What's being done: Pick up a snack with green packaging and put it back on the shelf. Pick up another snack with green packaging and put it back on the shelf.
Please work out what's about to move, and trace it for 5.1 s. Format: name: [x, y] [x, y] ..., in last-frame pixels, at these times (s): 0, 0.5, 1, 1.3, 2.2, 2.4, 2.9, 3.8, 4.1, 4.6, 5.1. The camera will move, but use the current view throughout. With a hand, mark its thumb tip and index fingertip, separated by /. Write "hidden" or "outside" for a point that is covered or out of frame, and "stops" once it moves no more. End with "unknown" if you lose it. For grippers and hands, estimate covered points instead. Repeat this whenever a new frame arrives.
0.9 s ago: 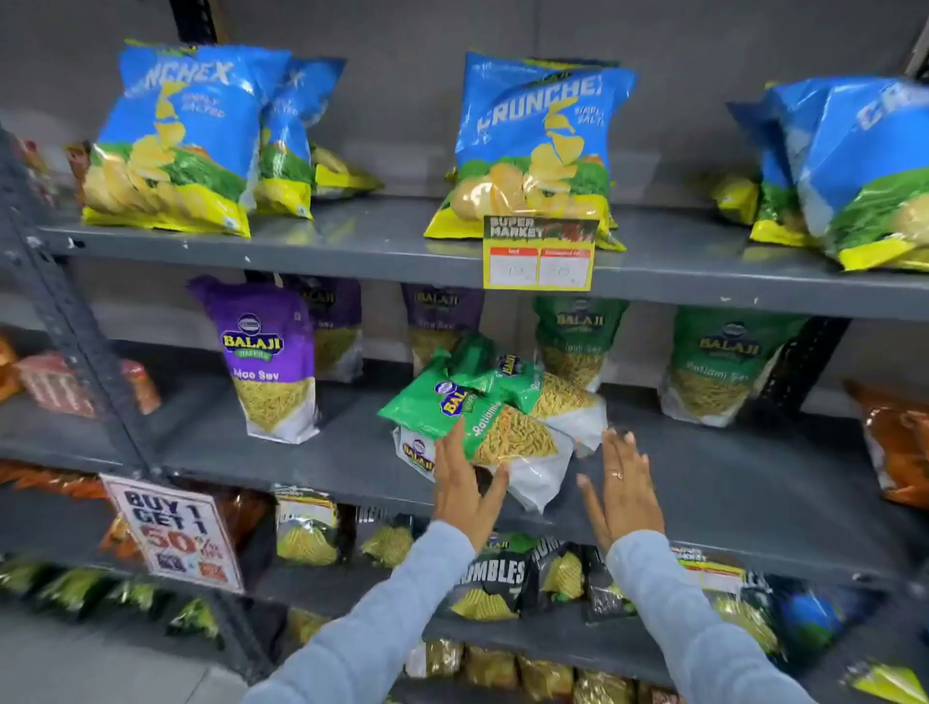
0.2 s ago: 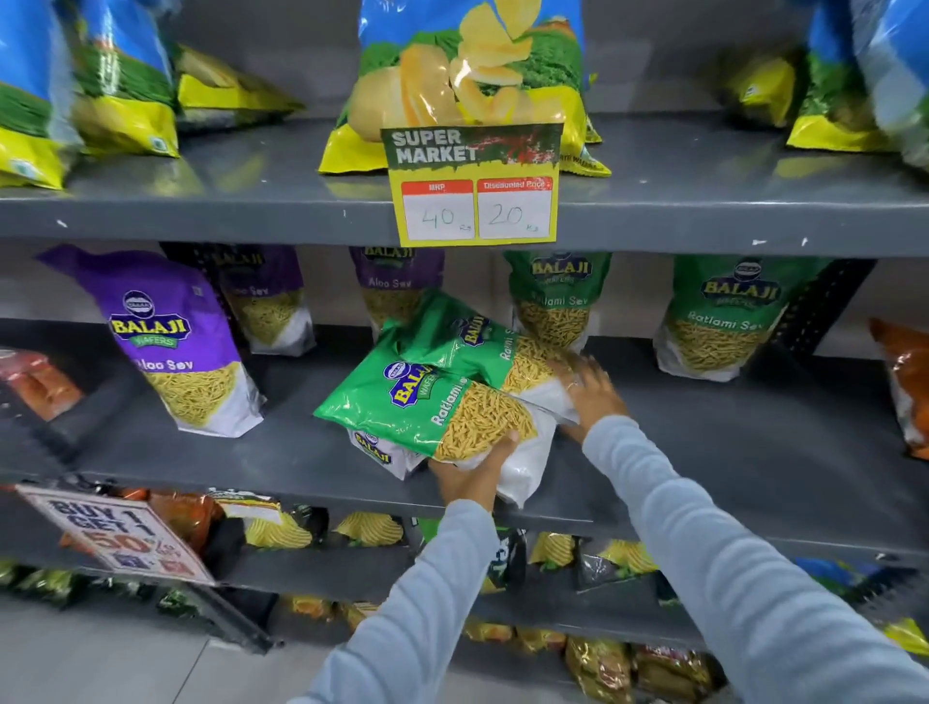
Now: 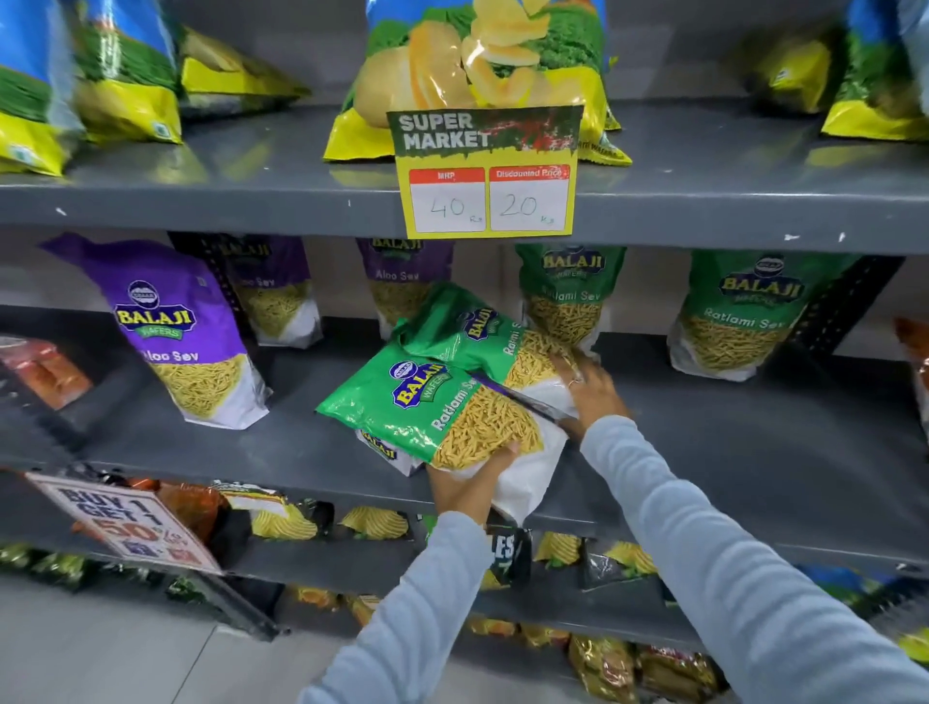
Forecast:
green Balaji Ratlami Sev pouch: [447, 417] [389, 475] [461, 518] [482, 524] [820, 413] [822, 398] stops
green Balaji Ratlami Sev pouch: [501, 348] [513, 361] [483, 343] [483, 343] [483, 343] [483, 343] [499, 355] [565, 427] [569, 434] [600, 378] [591, 370]
left hand: [518, 450]/[467, 433] [436, 570]/[403, 517] [438, 635]/[441, 565] [457, 658]/[452, 570] [786, 487]/[751, 412] [792, 472]/[751, 409] [590, 380]/[526, 417] [548, 508]/[529, 472] [555, 527]/[524, 488] [581, 459]/[535, 402] [569, 451]/[530, 389]
right hand: [559, 418]/[557, 351] [547, 426]/[568, 369] [472, 671]/[509, 577] [469, 692]/[523, 586] [786, 507]/[838, 460] [795, 490]/[849, 445] [658, 507]/[661, 482] [588, 522]/[589, 486] [599, 533]/[607, 496] [597, 475]/[621, 416] [587, 460]/[623, 408]

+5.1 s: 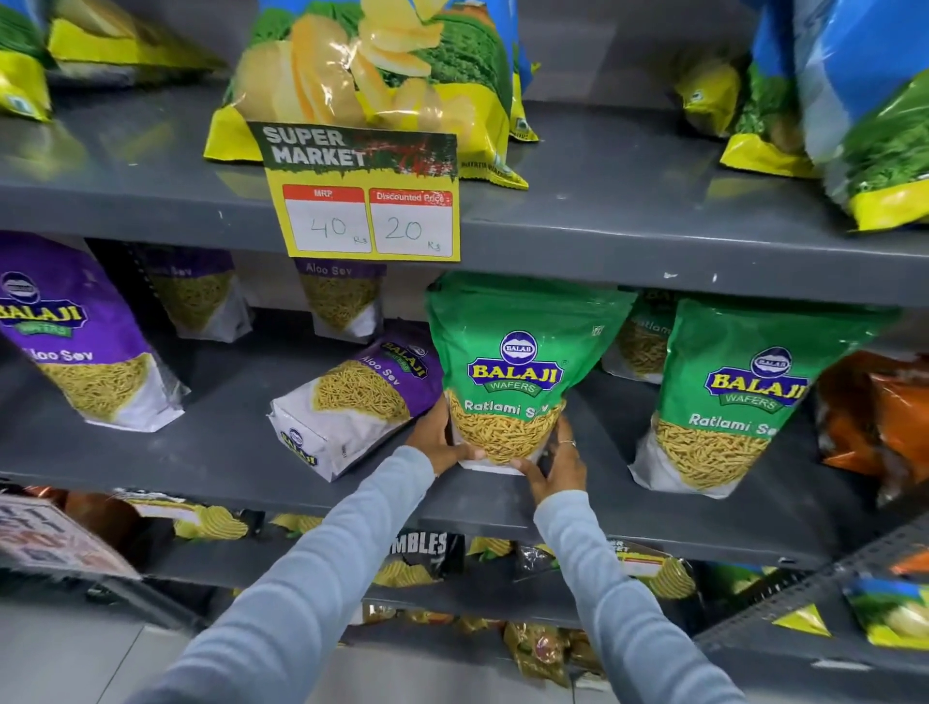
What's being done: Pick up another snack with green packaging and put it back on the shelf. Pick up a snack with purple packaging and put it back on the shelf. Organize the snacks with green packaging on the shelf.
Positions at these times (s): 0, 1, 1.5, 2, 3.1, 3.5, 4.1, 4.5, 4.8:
purple Balaji Aloo Sev pouch: [360, 398] [365, 411] [323, 455] [299, 458] [302, 353] [300, 353] [288, 352] stops
left hand: [491, 457]/[458, 392] [346, 433]/[303, 432] [293, 551]/[300, 503] [260, 632]/[248, 533] [288, 441]/[269, 395] [292, 433]/[272, 401] [296, 453]/[241, 396] [473, 480]/[429, 416] [470, 459]/[452, 429]
right hand: [509, 465]/[547, 413] [345, 437]/[365, 465] [321, 546]/[350, 501] [320, 632]/[365, 511] [325, 437]/[357, 389] [332, 442]/[360, 402] [347, 466]/[379, 419] [498, 472]/[568, 425] [495, 454]/[536, 418]

